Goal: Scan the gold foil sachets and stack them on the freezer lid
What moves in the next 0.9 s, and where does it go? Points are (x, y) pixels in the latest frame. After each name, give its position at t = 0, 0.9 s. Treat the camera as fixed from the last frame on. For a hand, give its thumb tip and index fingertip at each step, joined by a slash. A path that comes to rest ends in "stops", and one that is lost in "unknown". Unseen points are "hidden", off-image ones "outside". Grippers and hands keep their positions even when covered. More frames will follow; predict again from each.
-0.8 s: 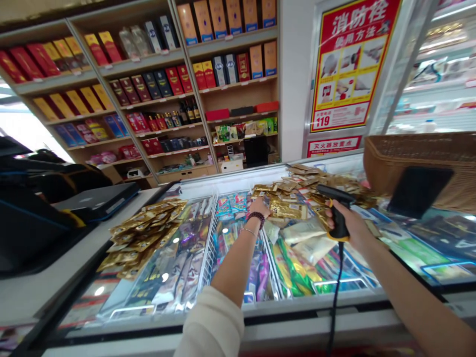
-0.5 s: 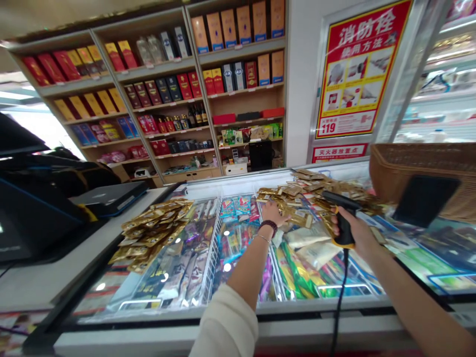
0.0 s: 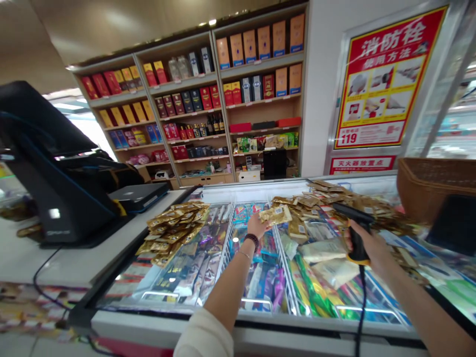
black and yellow barcode scanner: (357, 232) (288, 229)
gold foil sachet: (276, 215) (253, 217)
left hand: (275, 219)/(268, 215) (250, 220)/(246, 220)
right hand: (338, 220)/(347, 227) (274, 226)/(284, 237)

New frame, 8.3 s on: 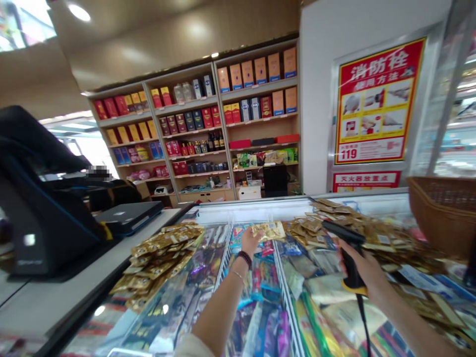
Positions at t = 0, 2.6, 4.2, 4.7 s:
black and yellow barcode scanner: (350, 254) (262, 250) (273, 252) (273, 259)
gold foil sachet: (269, 231) (177, 234) hidden hidden
left hand: (267, 228)/(259, 229) (181, 231)/(182, 225) (244, 240)/(241, 238) (241, 240)/(240, 238)
right hand: (330, 241)/(338, 248) (248, 243)/(259, 253) (259, 249)/(271, 260) (259, 255)/(272, 270)

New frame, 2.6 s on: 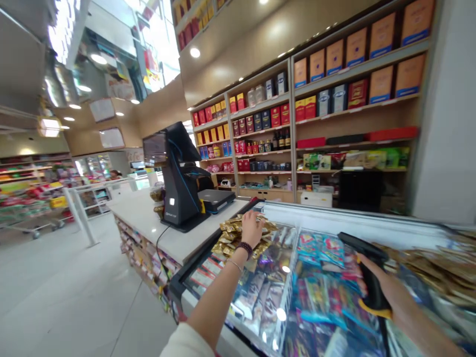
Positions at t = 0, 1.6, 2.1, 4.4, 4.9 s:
black and yellow barcode scanner: (370, 270) (390, 279) (388, 287) (392, 277) outside
left hand: (261, 220)/(261, 215) (330, 249)/(325, 246) (325, 249)/(322, 245) (299, 252)/(296, 252) (439, 287)/(419, 266)
right hand: (347, 254)/(360, 271) (366, 267)/(381, 287) (364, 274)/(384, 301) (367, 260)/(378, 266) outside

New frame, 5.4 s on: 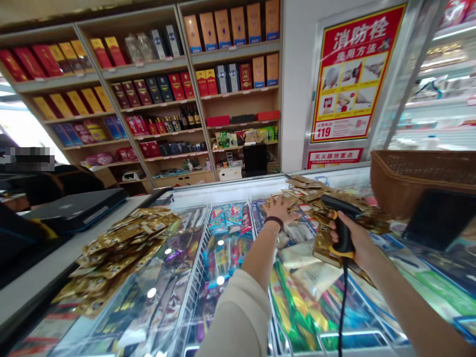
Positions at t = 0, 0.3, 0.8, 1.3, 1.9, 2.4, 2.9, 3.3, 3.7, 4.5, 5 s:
black and yellow barcode scanner: (343, 225) (342, 226) (292, 228) (242, 230) (230, 246) (231, 248) (231, 247) (216, 243) (191, 248) (309, 222) (306, 226)
gold foil sachet: hidden (264, 214) (234, 218) (202, 223) (201, 230) (202, 229) (200, 228) (176, 226) (118, 233) hidden hidden
small bunch of gold foil sachets: (286, 205) (271, 217) (245, 232) stops
left hand: (301, 215)/(293, 200) (275, 224)/(273, 220) (231, 229)/(225, 209) (199, 230)/(191, 224) (193, 230)/(190, 232) (191, 230)/(189, 230) (192, 232)/(187, 233) (168, 231)/(161, 226) (115, 236)/(112, 226) (226, 219)/(223, 210) (251, 227)/(239, 214)

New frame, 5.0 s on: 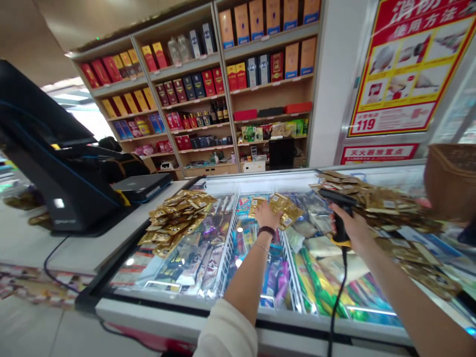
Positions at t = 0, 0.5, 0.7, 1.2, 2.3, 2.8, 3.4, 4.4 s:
black and yellow barcode scanner: (339, 214) (316, 219) (295, 214) (264, 216) (246, 215) (262, 212) (311, 217) (303, 221)
gold foil sachet: (260, 206) (272, 203) (247, 202) (237, 205) (182, 205) (180, 203) hidden hidden
left hand: (280, 213)/(268, 201) (264, 209)/(264, 206) (244, 207)/(239, 208) (235, 209)/(231, 211) (183, 202)/(176, 200) (182, 203)/(179, 198) (265, 215)/(253, 209) (255, 214)/(251, 210)
right hand: (328, 204)/(331, 211) (301, 210)/(311, 219) (281, 210)/(290, 221) (255, 220)/(264, 231) (234, 211)/(243, 220) (248, 207)/(257, 211) (298, 206)/(306, 213) (288, 212)/(297, 219)

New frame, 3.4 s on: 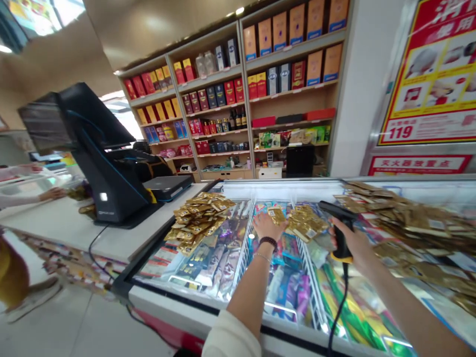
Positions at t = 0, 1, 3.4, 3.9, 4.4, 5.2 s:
black and yellow barcode scanner: (340, 228) (331, 232) (339, 224) (371, 233) (355, 235) (292, 226)
gold foil sachet: (277, 215) (279, 217) (211, 201) hidden hidden hidden
gold foil sachet: hidden hidden hidden (301, 220) (291, 214) (265, 210)
left hand: (285, 223)/(272, 215) (275, 220)/(271, 216) (231, 207)/(232, 201) (310, 236)/(298, 223) (287, 214)/(286, 217) (258, 209)/(259, 208)
right hand: (325, 215)/(333, 224) (314, 221)/(323, 229) (324, 216)/(330, 220) (354, 219)/(361, 227) (337, 221)/(342, 229) (280, 228)/(292, 242)

